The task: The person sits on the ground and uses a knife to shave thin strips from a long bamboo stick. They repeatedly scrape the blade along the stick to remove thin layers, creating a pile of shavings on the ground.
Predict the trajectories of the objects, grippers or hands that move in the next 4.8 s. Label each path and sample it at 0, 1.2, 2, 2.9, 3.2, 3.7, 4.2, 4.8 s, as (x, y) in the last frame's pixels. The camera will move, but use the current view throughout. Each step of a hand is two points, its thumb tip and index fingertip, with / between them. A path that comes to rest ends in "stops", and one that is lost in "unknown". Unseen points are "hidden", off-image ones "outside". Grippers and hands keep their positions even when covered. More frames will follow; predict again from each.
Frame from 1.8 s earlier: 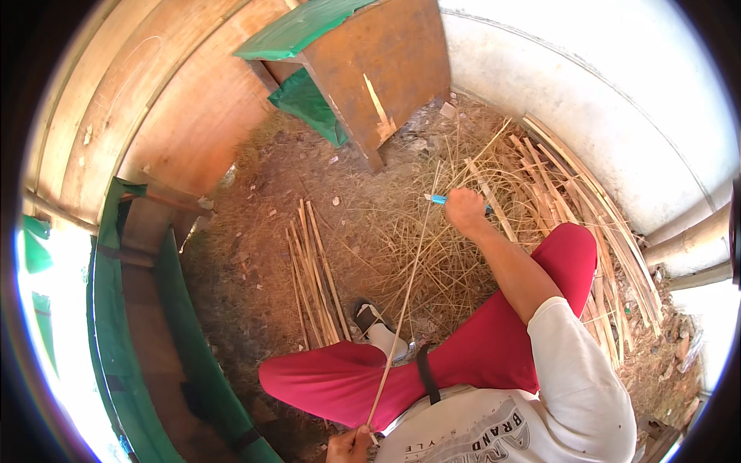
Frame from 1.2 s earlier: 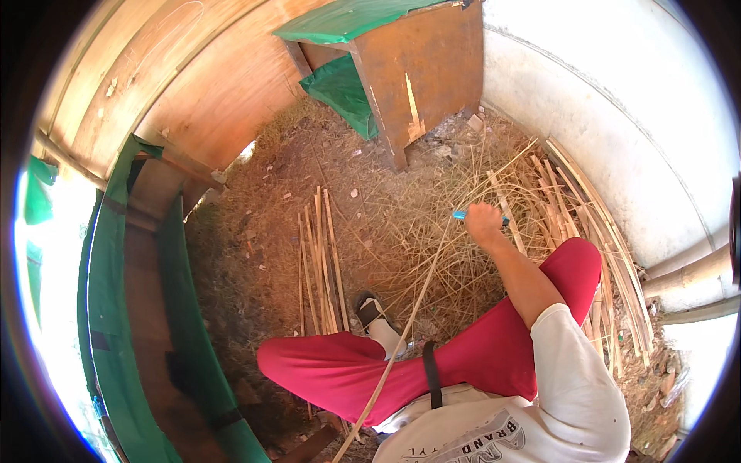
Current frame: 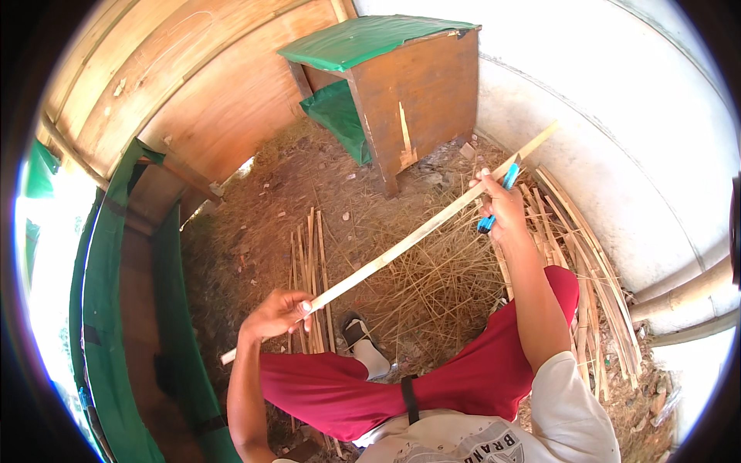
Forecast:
long bamboo strip: (391, 253) (389, 215) (381, 214) (276, 236) (245, 151) (363, 202) (397, 265) (387, 287)
blue utility knife: (499, 198) (521, 190) (505, 197) (452, 228) (475, 209) (459, 217) (432, 250) (423, 260)
left hand: (312, 302)/(318, 310) (314, 260)/(306, 239) (396, 273)/(384, 250) (331, 222)/(334, 219) (281, 187)/(286, 180) (333, 261)/(336, 260) (379, 322)/(373, 316) (380, 314)/(384, 317)
right hand: (485, 169)/(477, 178) (512, 159)/(506, 163) (495, 167)/(493, 175) (424, 221)/(425, 223) (446, 196)/(447, 201) (433, 215)/(435, 222) (407, 239)/(399, 240) (421, 264)/(428, 263)

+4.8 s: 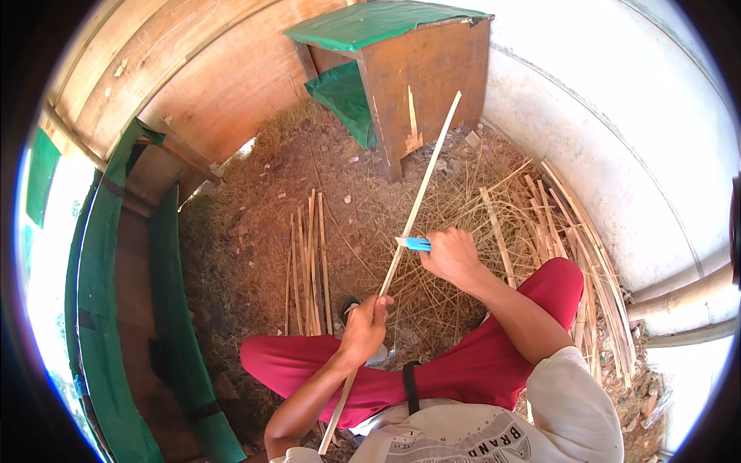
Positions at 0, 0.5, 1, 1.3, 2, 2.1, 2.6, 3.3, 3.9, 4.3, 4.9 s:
long bamboo strip: (391, 271) (384, 291) (384, 310) (383, 325) (368, 314) (370, 296) (394, 262) (396, 251) (395, 251) (389, 249) (386, 246)
blue utility knife: (428, 245) (424, 253) (438, 234) (453, 230) (472, 225) (468, 208) (456, 230) (442, 237) stops
left hand: (384, 298)/(387, 302) (380, 314)/(380, 320) (368, 358)/(368, 365) (354, 388)/(354, 397) (336, 374)/(346, 383) (346, 354)/(350, 357) (385, 313)/(377, 308) (368, 295)/(357, 283) (354, 290)/(346, 277) (350, 287)/(340, 273) (344, 277)/(337, 262)
right hand: (426, 248)/(433, 248) (422, 252)/(427, 257) (437, 234)/(439, 236) (451, 227)/(454, 231) (465, 226)/(472, 229) (459, 211)/(469, 216) (440, 228)/(452, 237) (436, 230)/(431, 214) (443, 224)/(435, 214) (439, 225)/(431, 213) (438, 230)/(430, 216)

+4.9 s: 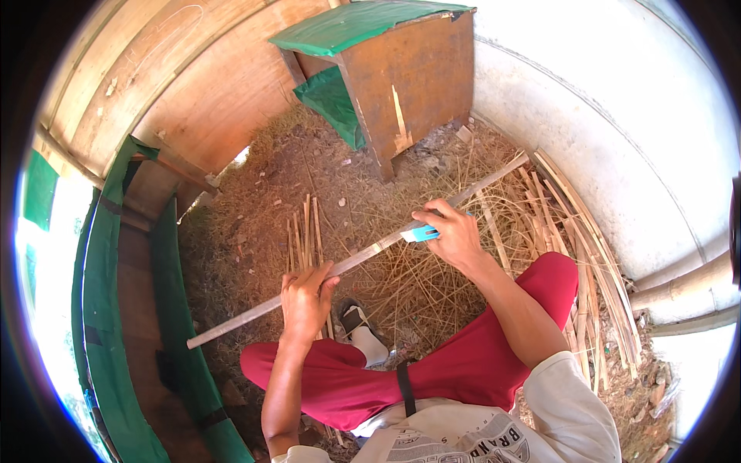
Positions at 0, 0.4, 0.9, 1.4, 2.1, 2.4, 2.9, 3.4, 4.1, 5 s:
long bamboo strip: (375, 249) (372, 247) (320, 171) (431, 159) (387, 275) (386, 276) (391, 304) (372, 276) (408, 286) (392, 299)
blue utility knife: (431, 231) (428, 233) (436, 216) (447, 202) (417, 261) (421, 259) (440, 249) (421, 257) (437, 227) (441, 233)
left hand: (335, 281)/(327, 267) (327, 277)/(325, 263) (332, 276)/(315, 256) (402, 251)/(405, 250) (366, 329)/(376, 342) (366, 326)/(373, 340) (372, 341)/(377, 357) (351, 348)/(360, 357) (373, 366)/(383, 364) (353, 389)/(369, 394)
right hand: (428, 229)/(418, 216) (425, 229)/(415, 218) (410, 218)/(416, 212) (415, 206)/(415, 200) (419, 265)/(423, 268) (422, 263)/(428, 268) (439, 252)/(443, 254) (426, 260)/(424, 261) (436, 230)/(444, 235) (444, 230)/(448, 238)

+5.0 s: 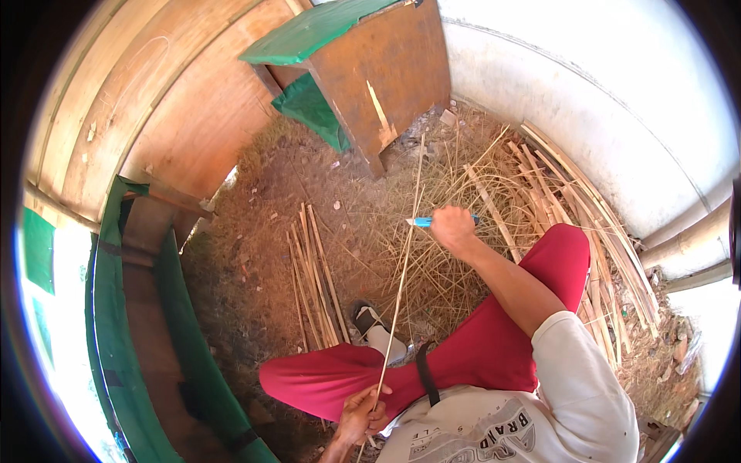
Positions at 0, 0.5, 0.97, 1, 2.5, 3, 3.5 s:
long bamboo strip: (399, 295) (401, 338) (361, 337) (355, 334) (381, 273) (388, 265) (399, 294)
blue utility knife: (439, 221) (462, 212) (482, 216) (477, 215) (437, 202) (420, 249) (431, 234)
left hand: (374, 391)/(391, 394) (358, 439)/(373, 440) (331, 447)/(343, 443) (329, 446)/(341, 441) (347, 391)/(362, 402) (371, 349)/(380, 366) (379, 373)/(390, 391)
right hand: (442, 217)/(447, 225) (460, 212)/(462, 213) (473, 218)/(476, 216) (472, 219)/(475, 217) (423, 207)/(423, 210) (421, 252)/(426, 254) (429, 237)/(435, 242)

